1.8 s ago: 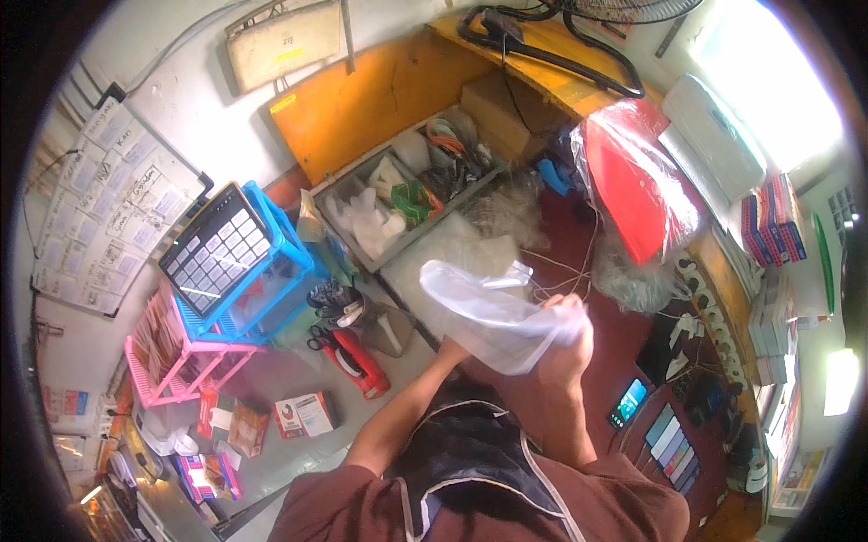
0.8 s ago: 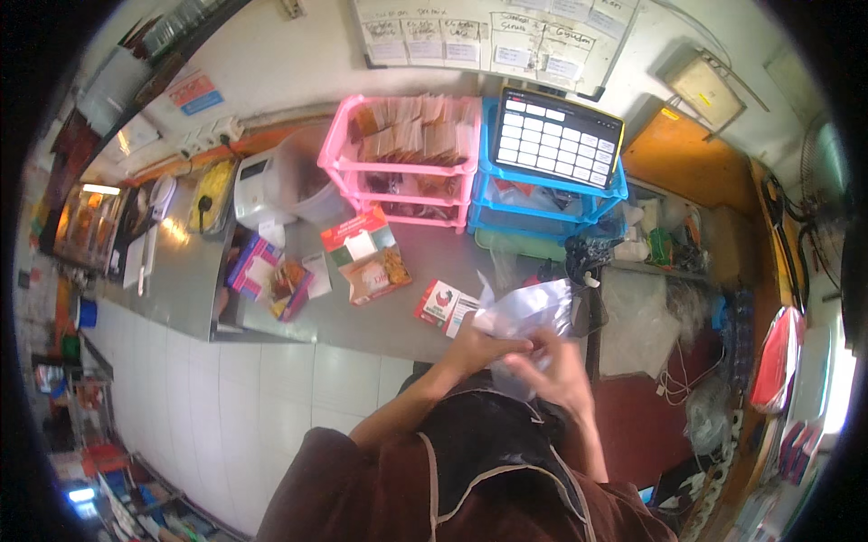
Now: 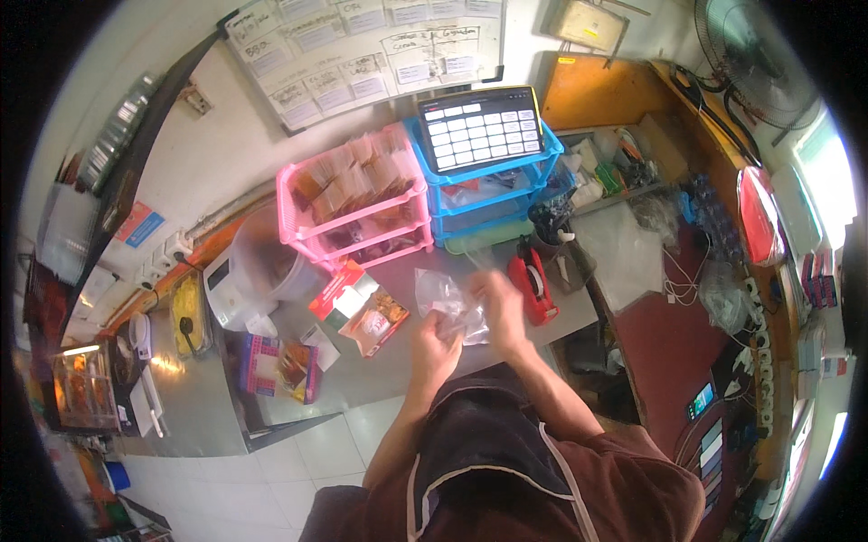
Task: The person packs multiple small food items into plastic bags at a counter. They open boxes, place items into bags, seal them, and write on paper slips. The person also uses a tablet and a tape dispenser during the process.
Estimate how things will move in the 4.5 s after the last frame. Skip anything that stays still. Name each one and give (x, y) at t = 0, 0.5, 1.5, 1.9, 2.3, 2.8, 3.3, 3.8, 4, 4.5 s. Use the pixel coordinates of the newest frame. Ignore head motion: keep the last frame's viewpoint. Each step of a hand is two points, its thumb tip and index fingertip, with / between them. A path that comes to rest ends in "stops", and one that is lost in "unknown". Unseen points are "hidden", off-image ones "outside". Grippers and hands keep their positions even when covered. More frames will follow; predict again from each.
large clear plastic bag: (450, 306) (427, 312) (467, 332) (456, 311) (476, 327) (513, 351) (494, 343) (443, 267) stops
left hand: (451, 320)/(440, 317) (382, 295)/(390, 290) (377, 360)/(389, 341) (398, 319)/(390, 317) (442, 324)/(435, 312) (478, 340)/(467, 330) (440, 356)/(429, 346) (372, 330)/(360, 323) (344, 324)/(327, 337) (352, 309)/(318, 308)
right hand: (478, 295)/(488, 278) (478, 299)/(478, 300) (555, 278)/(534, 263) (523, 287)/(532, 281) (504, 309)/(502, 299) (541, 340)/(524, 320) (559, 312)/(555, 299) (527, 285)/(516, 251) (578, 425)/(581, 391) (388, 319)/(382, 301)

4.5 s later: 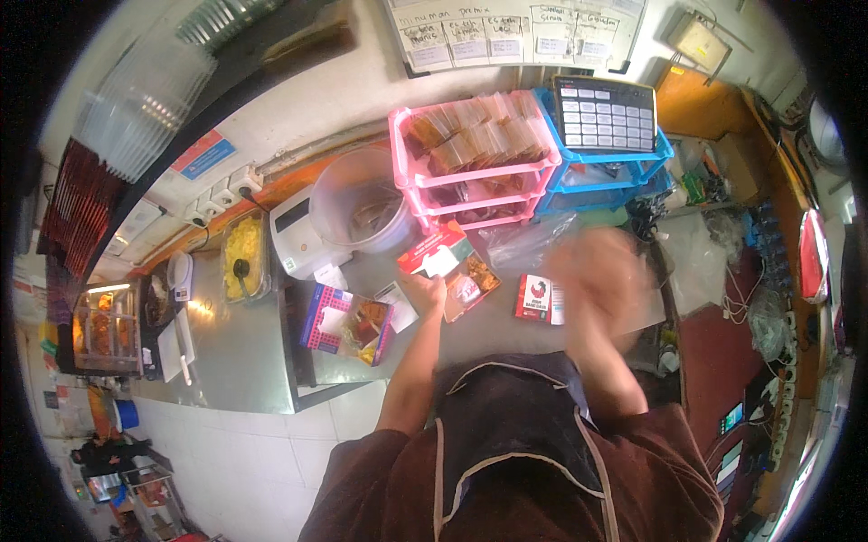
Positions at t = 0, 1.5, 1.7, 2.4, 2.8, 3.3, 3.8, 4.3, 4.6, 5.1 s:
red food box: (449, 271) (468, 297) (466, 297) (509, 299) (567, 268) (594, 275) (556, 266) (484, 288) (453, 272) (452, 269)
left hand: (433, 271)/(396, 266) (452, 319)/(441, 305) (454, 304)/(446, 302) (480, 315)/(470, 293) (534, 274)/(532, 257) (545, 292)/(563, 280) (512, 290)/(521, 276) (440, 310)/(465, 299) (413, 306)/(433, 287) (399, 312)/(429, 292)
right hand: (563, 286)/(561, 266) (489, 300)/(503, 278) (476, 295)/(501, 278) (599, 289)/(612, 292) (609, 295)/(603, 298) (626, 321)/(625, 321) (575, 289)/(571, 300) (528, 322)/(532, 327) (503, 309)/(504, 319) (490, 271)/(495, 278)

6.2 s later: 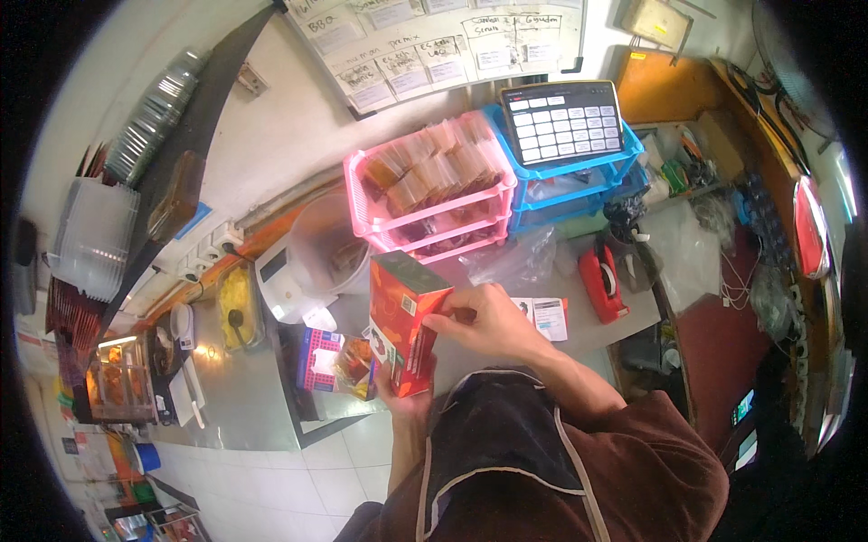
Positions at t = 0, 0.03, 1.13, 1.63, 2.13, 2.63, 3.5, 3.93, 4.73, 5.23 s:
red food box: (406, 322) (405, 322) (444, 313) (456, 317) (453, 319) (463, 299) (476, 293) (459, 338) (452, 331) (449, 325)
left hand: (377, 363)/(393, 336) (375, 364)/(391, 337) (410, 354)/(383, 315) (405, 348)/(403, 314) (404, 348)/(406, 319) (418, 323)/(427, 302) (442, 327)/(448, 304) (430, 365)/(450, 350) (458, 350)/(438, 346) (599, 287)/(590, 281)
right hand: (430, 321)/(442, 319) (431, 322)/(444, 320) (474, 293)/(469, 284) (520, 282)/(506, 289) (610, 303)/(610, 304) (615, 318)/(615, 321) (485, 346)/(494, 351) (473, 353)/(492, 344) (687, 255)/(687, 249) (684, 259)/(687, 262)

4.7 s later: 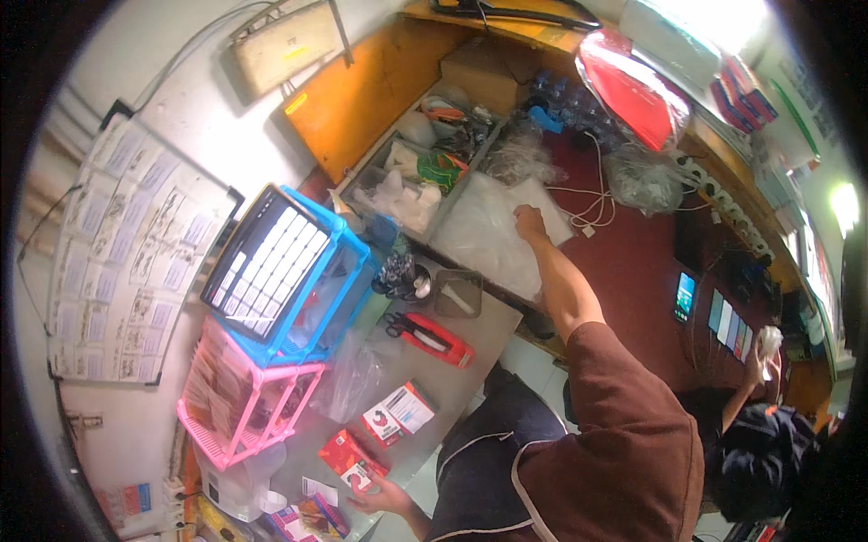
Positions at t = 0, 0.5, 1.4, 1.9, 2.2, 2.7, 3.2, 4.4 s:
large clear plastic bag: (353, 379) (353, 379) (397, 411) (391, 412) (402, 429) (414, 414) (414, 409) (382, 381)
small crumpled clear plastic piece: hidden hidden hidden hidden (398, 201) (398, 201) (390, 202) (327, 257)
left hand: (368, 474)/(352, 481) (427, 360)/(416, 359) (398, 425)/(343, 437) (347, 433)/(344, 429) (371, 456)/(366, 447) (367, 436)/(369, 426) (367, 436)/(366, 425) (358, 400)/(327, 389)
right hand: (518, 221)/(515, 213) (522, 219)/(529, 217) (390, 395)/(385, 388) (419, 350)/(401, 332) (415, 208)/(416, 204) (406, 211)/(406, 211) (398, 213)/(408, 214) (360, 242)/(354, 240)

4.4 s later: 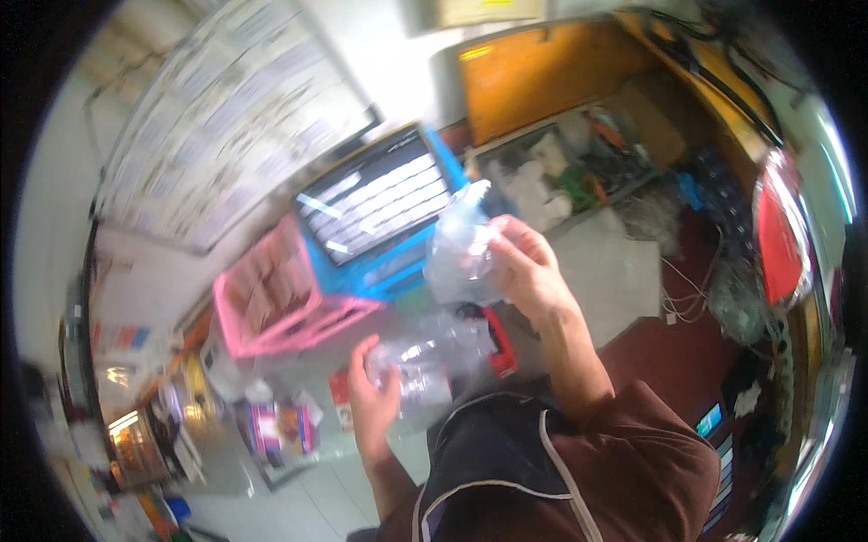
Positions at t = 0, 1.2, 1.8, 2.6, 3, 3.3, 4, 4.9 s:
large clear plastic bag: (431, 359) (339, 434) (337, 439) (354, 393) (361, 407) (354, 409) (336, 391) (329, 399)
red food box: (345, 397) (345, 397) (350, 400) (339, 424) (367, 403) (369, 406) (346, 386) (357, 373)
small crumpled clear plastic piece: (461, 249) (332, 423) hidden hidden hidden hidden hidden hidden
left hand: (401, 366)/(377, 340) (330, 446)/(329, 439) (326, 457)/(330, 452) (351, 415)/(357, 408) (348, 420)/(354, 415) (329, 415)/(339, 413) (365, 421)/(358, 418) (360, 438)/(348, 434)
right hand: (491, 237)/(485, 230) (344, 428)/(337, 412) (363, 416)/(346, 399) (354, 440)/(323, 402) (354, 421)/(363, 376) (354, 419)/(368, 378) (332, 380)/(340, 387) (342, 382)/(361, 364)

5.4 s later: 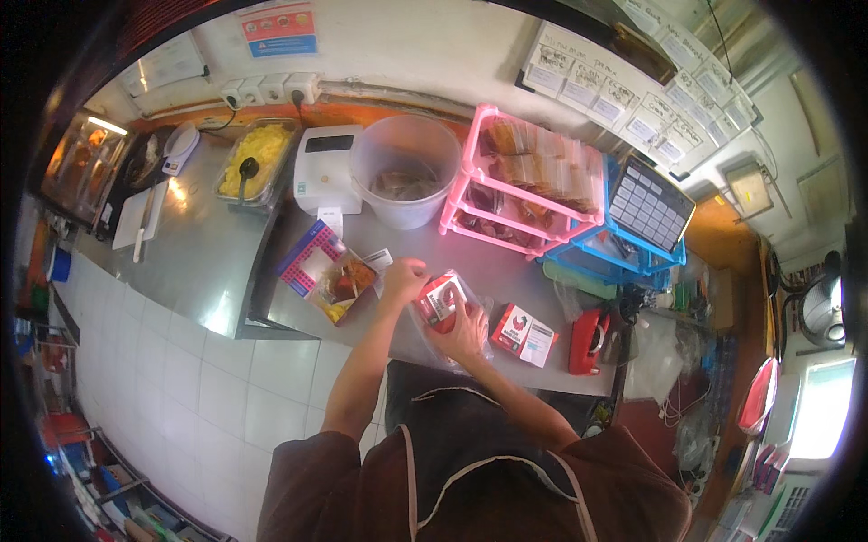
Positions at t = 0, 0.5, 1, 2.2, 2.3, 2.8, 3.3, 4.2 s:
large clear plastic bag: (445, 318) (438, 320) (442, 316) (433, 307) (435, 307) (443, 312) (470, 315) (452, 318)
red food box: (446, 309) (441, 311) (445, 305) (443, 302) (442, 301) (449, 312) (476, 317) (468, 310)
left hand: (431, 269)/(424, 268) (406, 281)/(400, 282) (415, 284)/(410, 287) (390, 299)/(392, 291) (389, 298)/(391, 292) (427, 277)/(425, 273) (439, 296)/(439, 290) (430, 301)/(411, 275)
right hand: (430, 327)/(456, 287) (426, 333)/(447, 293) (429, 330)/(454, 286) (421, 323)/(435, 275) (421, 323)/(435, 274) (429, 339)/(438, 292) (433, 318)/(442, 298) (514, 358)/(527, 308)

